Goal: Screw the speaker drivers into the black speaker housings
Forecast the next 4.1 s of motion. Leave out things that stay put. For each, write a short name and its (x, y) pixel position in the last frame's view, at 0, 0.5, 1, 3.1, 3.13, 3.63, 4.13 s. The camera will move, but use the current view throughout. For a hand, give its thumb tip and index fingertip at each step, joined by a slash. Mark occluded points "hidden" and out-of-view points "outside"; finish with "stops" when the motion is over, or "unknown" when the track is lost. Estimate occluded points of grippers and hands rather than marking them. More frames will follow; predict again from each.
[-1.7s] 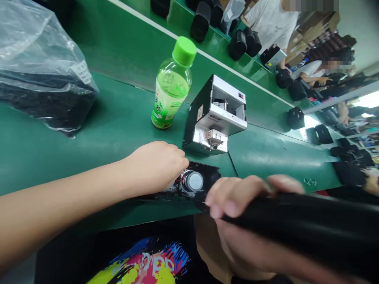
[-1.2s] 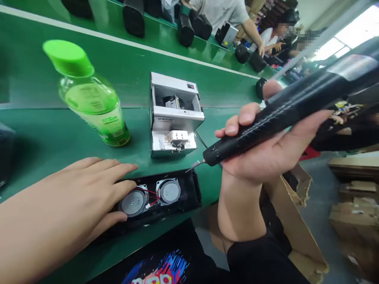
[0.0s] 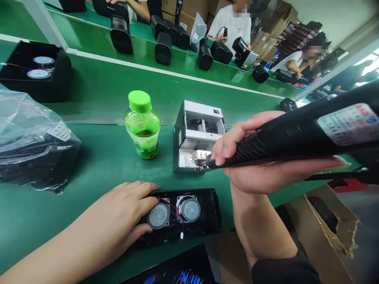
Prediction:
black electric screwdriver: (296, 136) (289, 163) (247, 177) (280, 184) (279, 177) (262, 143) (227, 266)
left hand: (144, 217)/(159, 209) (143, 221)/(160, 207) (146, 219)/(161, 207) (148, 218)/(162, 205) (149, 217)/(162, 205) (150, 219)/(161, 206) (151, 220)/(158, 209)

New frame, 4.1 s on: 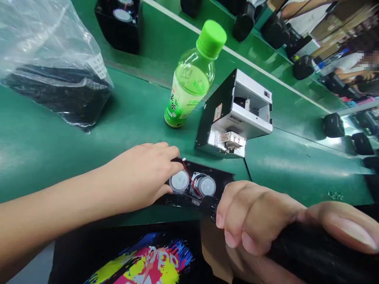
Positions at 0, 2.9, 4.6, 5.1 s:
black electric screwdriver: (308, 248) hidden hidden (278, 151)
black speaker housing with two drivers: (192, 186) (199, 190) (195, 190) (196, 188)
left hand: (164, 186)/(172, 178) (159, 207)/(184, 166) (164, 205)/(181, 169) (162, 206)/(179, 170)

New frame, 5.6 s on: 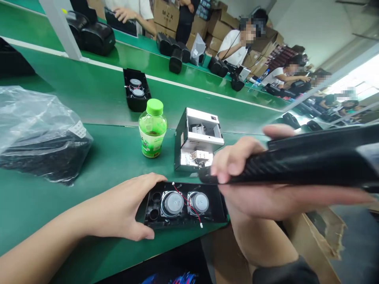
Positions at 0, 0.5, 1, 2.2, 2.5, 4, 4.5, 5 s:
black electric screwdriver: (293, 162) (274, 135) (202, 246) (180, 256) (196, 253) (171, 281) outside (301, 152)
left hand: (149, 233)/(165, 186) (150, 235)/(165, 185) (154, 236)/(168, 188) (155, 237)/(170, 190) (154, 237)/(169, 191) (155, 238)/(170, 192) (155, 238)/(171, 192) (149, 234)/(166, 185)

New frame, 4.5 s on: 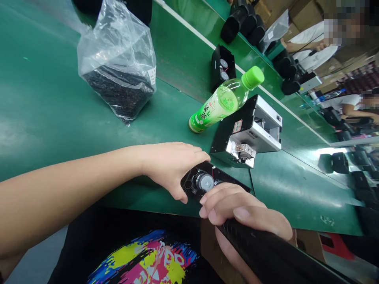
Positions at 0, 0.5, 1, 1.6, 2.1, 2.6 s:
black electric screwdriver: (269, 254) outside (313, 155) (303, 150) (303, 148) (297, 145)
black speaker housing with two drivers: (213, 188) (211, 187) (196, 187) (207, 185) (211, 203) outside
left hand: (181, 201)/(205, 170) (176, 195)/(200, 163) (175, 152)/(185, 145) (176, 201)/(200, 141) (175, 202)/(218, 177) outside
right hand: (182, 227)/(199, 202) outside (326, 152)/(295, 150) (303, 151)/(299, 142) (273, 148)/(333, 145) (266, 145)/(327, 140)

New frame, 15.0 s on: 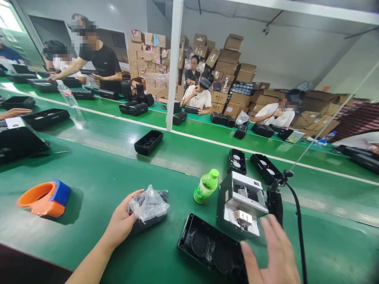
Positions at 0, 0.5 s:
clear plastic bag of black screws: (148, 209) (164, 232)
right hand: (241, 242)/(261, 216) (167, 277)/(168, 211)

